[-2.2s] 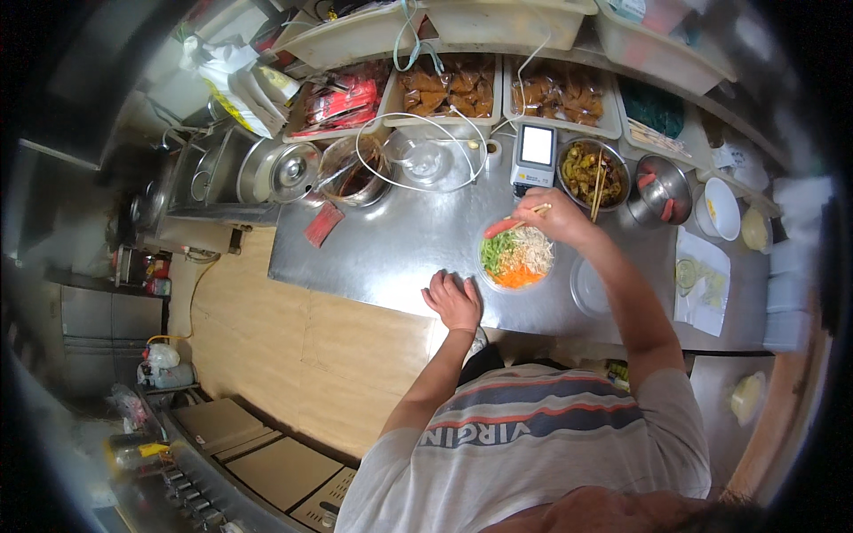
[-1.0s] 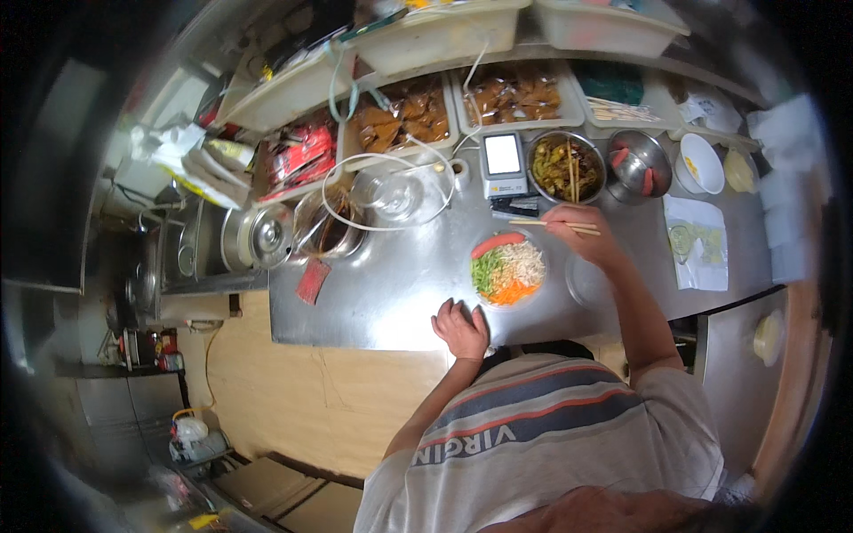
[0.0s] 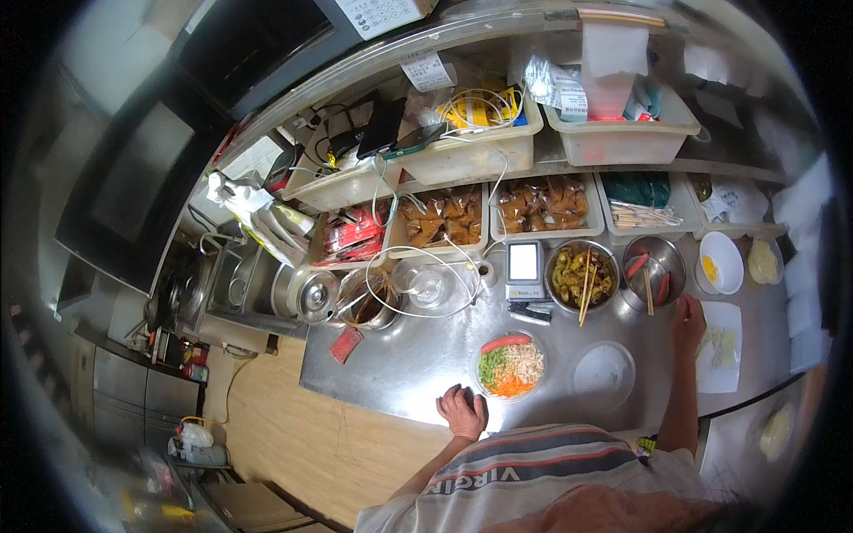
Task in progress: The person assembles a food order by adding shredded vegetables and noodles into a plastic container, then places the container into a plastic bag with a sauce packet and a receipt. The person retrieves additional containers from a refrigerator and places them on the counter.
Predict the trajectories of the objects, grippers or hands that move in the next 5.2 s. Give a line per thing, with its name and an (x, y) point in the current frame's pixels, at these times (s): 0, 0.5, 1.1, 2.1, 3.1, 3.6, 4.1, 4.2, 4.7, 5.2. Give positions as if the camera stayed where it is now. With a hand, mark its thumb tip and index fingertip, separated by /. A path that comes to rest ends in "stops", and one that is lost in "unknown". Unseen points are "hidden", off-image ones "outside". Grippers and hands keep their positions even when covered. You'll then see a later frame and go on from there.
round plastic container of noodles and vegetables: (510, 366) (510, 366) (511, 367) (511, 370) (515, 362) (520, 352) stops
clear round plastic lid: (604, 373) (604, 373) (608, 371) (513, 367) (518, 360) (516, 355) (520, 349) stops
left hand: (480, 399)/(465, 390) (454, 382)/(447, 372) (475, 366)/(477, 361) (486, 367)/(482, 363) (490, 352)/(485, 342) (528, 390)/(512, 340) (529, 384)/(510, 335) stops
right hand: (681, 303)/(684, 295) (625, 330)/(628, 332) (644, 367)/(646, 366) (541, 342)/(541, 337) (548, 348)/(541, 328) (514, 346)/(522, 322) (504, 313)/(509, 288) (502, 236)/(514, 198) (455, 113)/(465, 72) (449, 110)/(455, 106)

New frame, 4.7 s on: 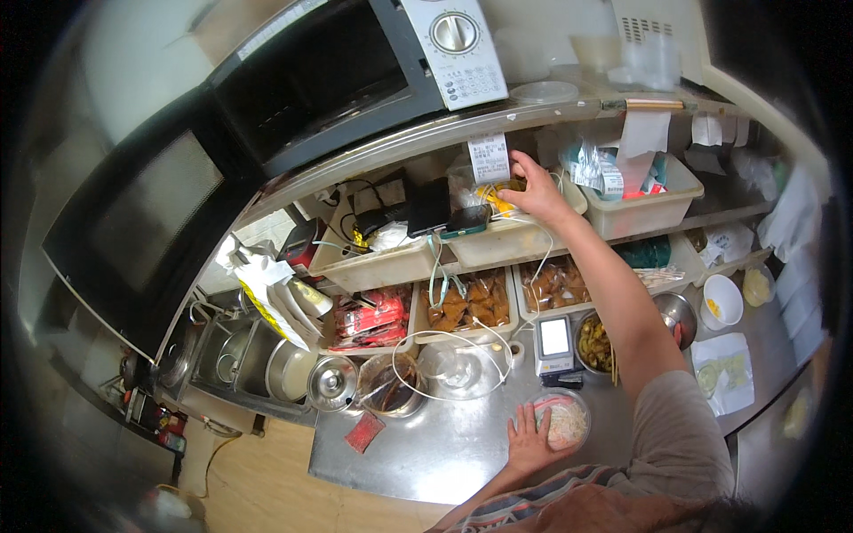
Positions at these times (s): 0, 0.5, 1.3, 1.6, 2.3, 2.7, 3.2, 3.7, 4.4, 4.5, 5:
right hand: (500, 194)/(507, 154) (499, 191)/(500, 187) (498, 181)/(511, 197) (496, 180)/(513, 199) (499, 179)/(500, 194) (500, 177)/(499, 190) (502, 174)/(499, 187) (502, 175)/(500, 189) (503, 175)/(507, 191) stops

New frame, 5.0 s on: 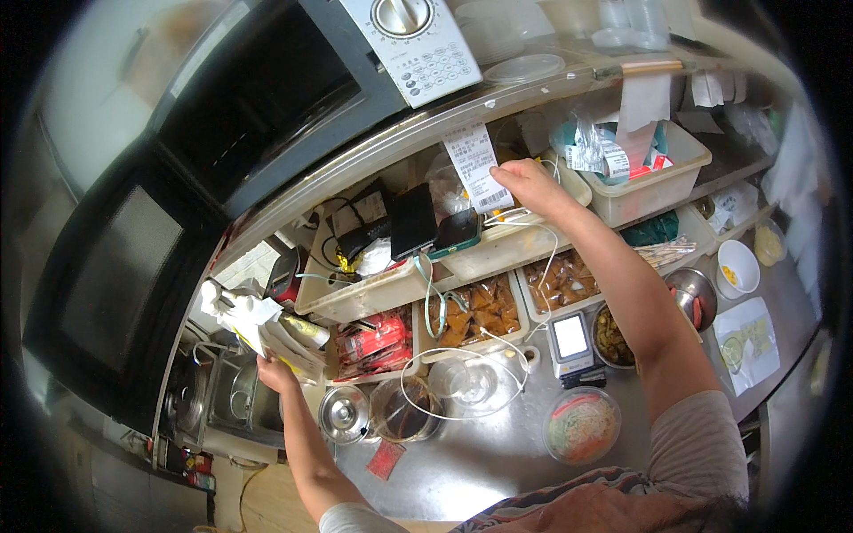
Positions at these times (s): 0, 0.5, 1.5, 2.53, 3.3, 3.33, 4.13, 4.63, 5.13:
printed paper receipt: (477, 169) (475, 169) (476, 150) stops
white plastic bag with yellow logo: (253, 325) (246, 332) (330, 439) (509, 451) (624, 386) (628, 384) (646, 402) (528, 412) (535, 428)
white plastic bag with yellow logo: hidden hidden (345, 462) (432, 469) (445, 448) (442, 448) (363, 341) (377, 345) (377, 345)
left hand: (267, 350)/(267, 353) (255, 365)/(258, 373) (385, 478)/(376, 503) (469, 482)/(441, 481) (436, 461)/(432, 457) (426, 461)/(421, 455) (414, 334)/(403, 318) (530, 422)/(528, 408) (473, 462)/(449, 448)
right hand: (492, 173)/(499, 190) (490, 170)/(498, 187) (499, 156)/(506, 156) (516, 424)/(509, 424) (687, 340)/(666, 322) (690, 342)/(670, 323) (687, 392)/(681, 388) (556, 426)/(552, 419) (603, 374)/(599, 370)

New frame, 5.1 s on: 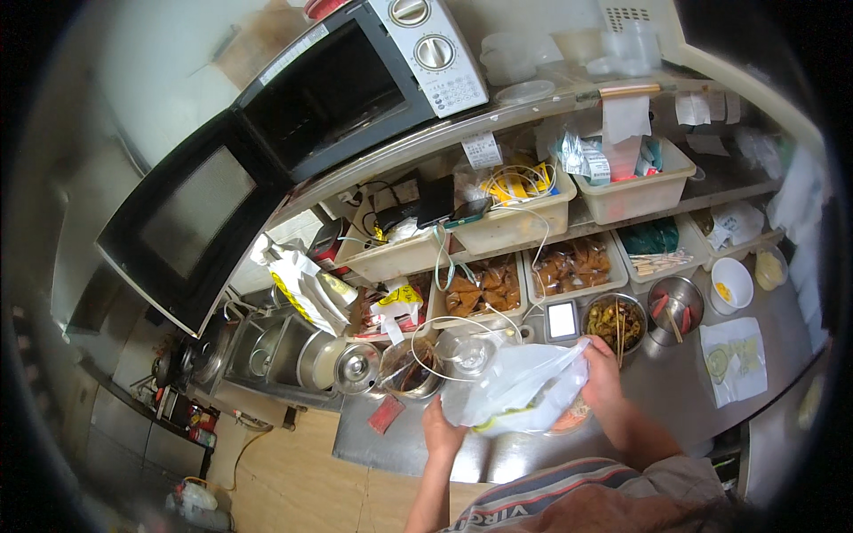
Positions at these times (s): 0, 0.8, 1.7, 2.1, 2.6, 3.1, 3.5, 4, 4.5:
round plastic container of noodles and vegetables: (570, 413) (570, 413) (570, 413) (570, 413) (570, 413) (571, 404) (539, 421) (552, 432) (546, 426)
clear round plastic lid: (563, 398) (563, 398) (563, 398) (563, 398) (563, 398) (571, 401) (539, 419) (552, 430) (546, 424)
red sausage: (558, 378) (558, 378) (558, 378) (558, 378) (558, 378) (566, 381) (528, 390) (545, 406) (538, 405)
white plastic bag with yellow logo: (517, 389) (519, 418) (507, 434) (511, 438) (456, 439) (462, 436) (584, 447) (558, 415) (544, 424)
left hand: (461, 417)/(443, 400) (469, 421)/(462, 407) (454, 441)/(459, 430) (463, 443)/(464, 438) (413, 452)/(415, 447) (420, 444)/(431, 444) (517, 419)/(529, 419) (513, 426)/(511, 417) (488, 439)/(487, 435)
right hand: (580, 347)/(577, 342) (542, 402)/(534, 394) (550, 394)/(539, 387) (548, 393)/(539, 389) (601, 394)/(610, 390) (603, 406)/(597, 406) (579, 408)/(568, 406) (578, 419)/(575, 422) (594, 390)/(598, 384)

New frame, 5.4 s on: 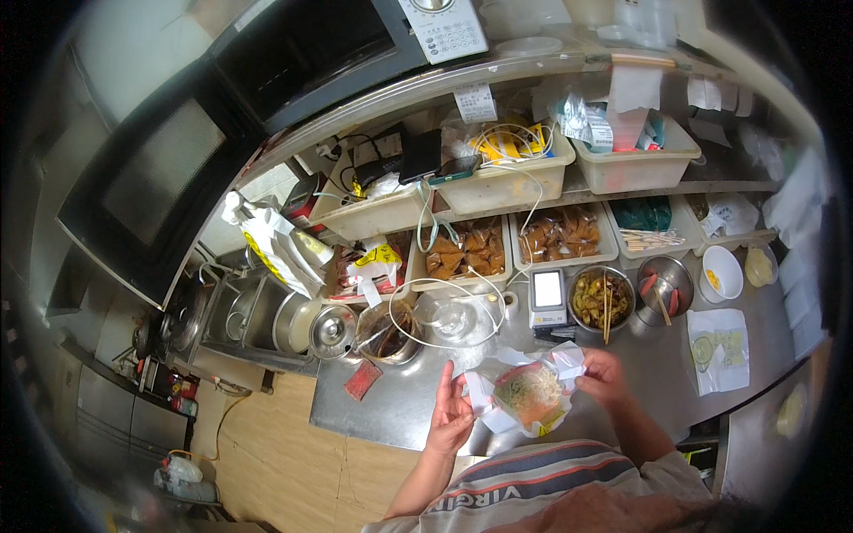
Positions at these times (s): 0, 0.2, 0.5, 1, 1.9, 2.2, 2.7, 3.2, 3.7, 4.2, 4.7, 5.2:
round plastic container of noodles and vegetables: (529, 393) (529, 392) (531, 381) (530, 373) (521, 370) (512, 370) (498, 375) (496, 380) (498, 386) (486, 383) (488, 390) (490, 393)
clear round plastic lid: (529, 390) (529, 390) (531, 378) (531, 371) (521, 367) (511, 368) (497, 373) (495, 377) (498, 384) hidden hidden hidden
white plastic bag with yellow logo: (525, 390) (522, 387) (521, 375) (522, 367) (521, 363) (519, 371) (499, 368) (497, 374) (494, 374) (497, 383) (498, 384) (498, 373)
wrapped disposable chopsticks: hidden hidden hidden hidden (645, 236) (619, 236) (556, 240) (486, 244) (522, 280) (512, 344) (507, 361) hidden
brown sauce packet: hidden hidden hidden hidden hidden hidden (475, 253) (480, 258) (495, 271) (509, 366) (521, 378) (508, 400)
left hand: (472, 416)/(448, 365) (461, 414)/(443, 358) (432, 410)/(423, 350) (437, 397)/(432, 359) (450, 388)/(450, 361) (438, 401)/(440, 372) (438, 415)/(448, 386) (435, 414)/(447, 385) (430, 409)/(430, 370) (418, 415)/(418, 375) (424, 417)/(429, 373) (430, 415)/(437, 370)
right hand: (577, 382)/(578, 376) (571, 383)/(573, 377) (575, 366)/(581, 361) (619, 281)/(621, 275) (637, 232)/(641, 228) (613, 235)/(612, 229) (481, 238)/(482, 239) (480, 253)/(483, 242) (509, 252)/(497, 252) (502, 358)/(497, 353) (509, 374)/(513, 369) (490, 378)/(490, 374)

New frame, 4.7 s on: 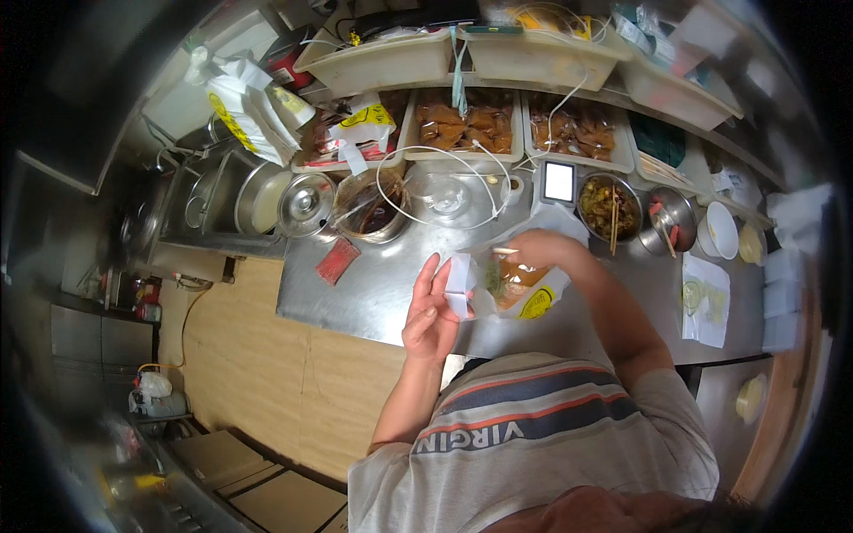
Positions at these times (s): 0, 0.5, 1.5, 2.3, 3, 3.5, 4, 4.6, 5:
brown sauce packet: (521, 273) (506, 296) (502, 278) (522, 275) hidden hidden hidden hidden hidden
left hand: (431, 311)/(433, 255) (440, 309)/(444, 252) (456, 298)/(439, 253) (485, 305)/(494, 280) (530, 267)/(521, 258) (480, 240)/(477, 232) (462, 234)/(457, 231) (467, 239)/(469, 238) (499, 260)/(508, 249)
right hand: (509, 266)/(511, 261) (489, 268)/(488, 264) (512, 267)/(512, 246) (564, 281)/(565, 280) (523, 260)/(527, 211) (530, 266)/(527, 245) (543, 318)/(557, 316) (564, 310)/(558, 305) (528, 257)/(512, 227)

